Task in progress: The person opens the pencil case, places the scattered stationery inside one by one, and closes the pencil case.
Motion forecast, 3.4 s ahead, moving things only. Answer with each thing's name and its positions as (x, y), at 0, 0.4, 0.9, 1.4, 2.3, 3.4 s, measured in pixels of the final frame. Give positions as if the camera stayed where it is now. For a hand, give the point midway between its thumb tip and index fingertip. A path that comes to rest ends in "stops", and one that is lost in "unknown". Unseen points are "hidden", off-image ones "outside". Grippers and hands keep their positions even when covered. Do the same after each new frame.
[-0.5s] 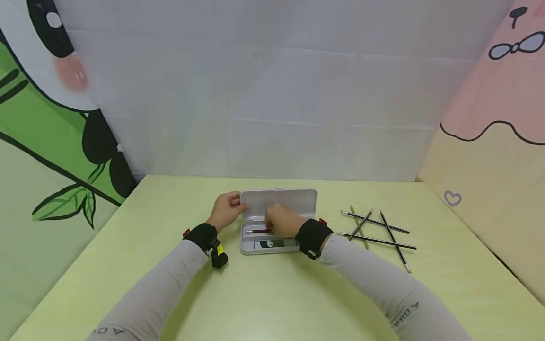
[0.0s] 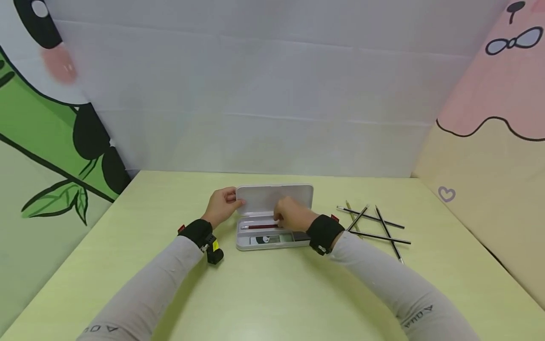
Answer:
dark pencil: (356, 221) (356, 221) (356, 221) (356, 221) (348, 227) (330, 206)
right hand: (269, 222) (277, 219) (305, 207) (334, 205) (345, 223) (327, 209)

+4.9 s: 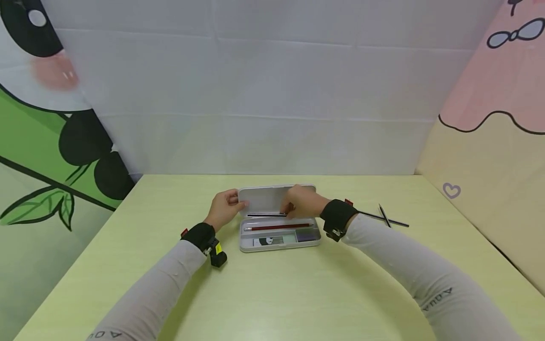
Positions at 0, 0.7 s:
dark pencil: (278, 215) (273, 226)
right hand: (276, 216) (269, 225)

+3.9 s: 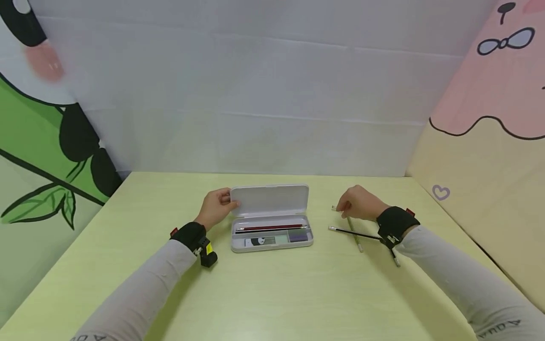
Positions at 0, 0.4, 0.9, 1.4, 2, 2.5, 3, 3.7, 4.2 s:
black pencil with white eraser: (365, 236) (365, 236) (365, 236) (367, 236) (366, 229) (352, 221) (340, 215) (315, 211) (304, 212)
right hand: (332, 214) (345, 220) (354, 228) (354, 236) (354, 230) (341, 222) (328, 216) (304, 213) (294, 213)

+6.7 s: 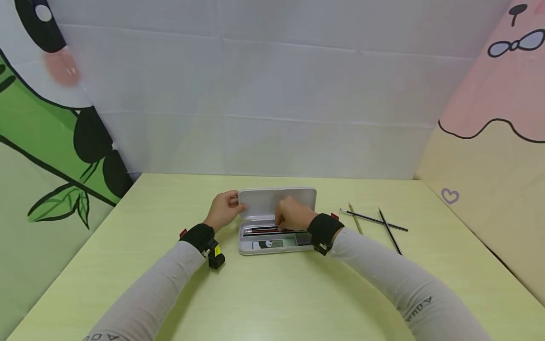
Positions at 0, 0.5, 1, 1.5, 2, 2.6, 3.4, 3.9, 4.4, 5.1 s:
right hand: (269, 227) (269, 227) (273, 226) (286, 219) (302, 213) (324, 215) (356, 217) (372, 226) (383, 235) (378, 231)

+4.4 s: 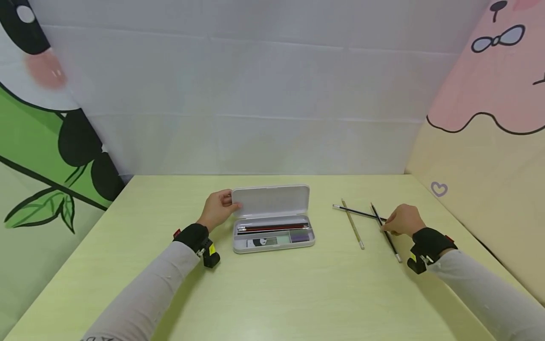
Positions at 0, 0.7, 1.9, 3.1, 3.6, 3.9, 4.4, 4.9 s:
black pencil with white eraser: (386, 233) (385, 227) (361, 212) (319, 211) (311, 206) (307, 205) (300, 209) (288, 211)
right hand: (375, 229) (371, 226) (343, 210) (311, 209) (303, 208) (300, 208) (293, 208) (288, 207)

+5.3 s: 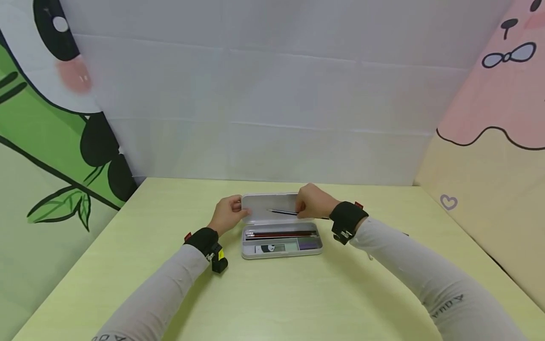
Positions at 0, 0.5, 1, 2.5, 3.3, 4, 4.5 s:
black pencil with white eraser: (301, 214) (294, 220) (286, 223) (280, 232) stops
right hand: (289, 215) (283, 219) (275, 223) (270, 232) (276, 229) (289, 226) (306, 225)

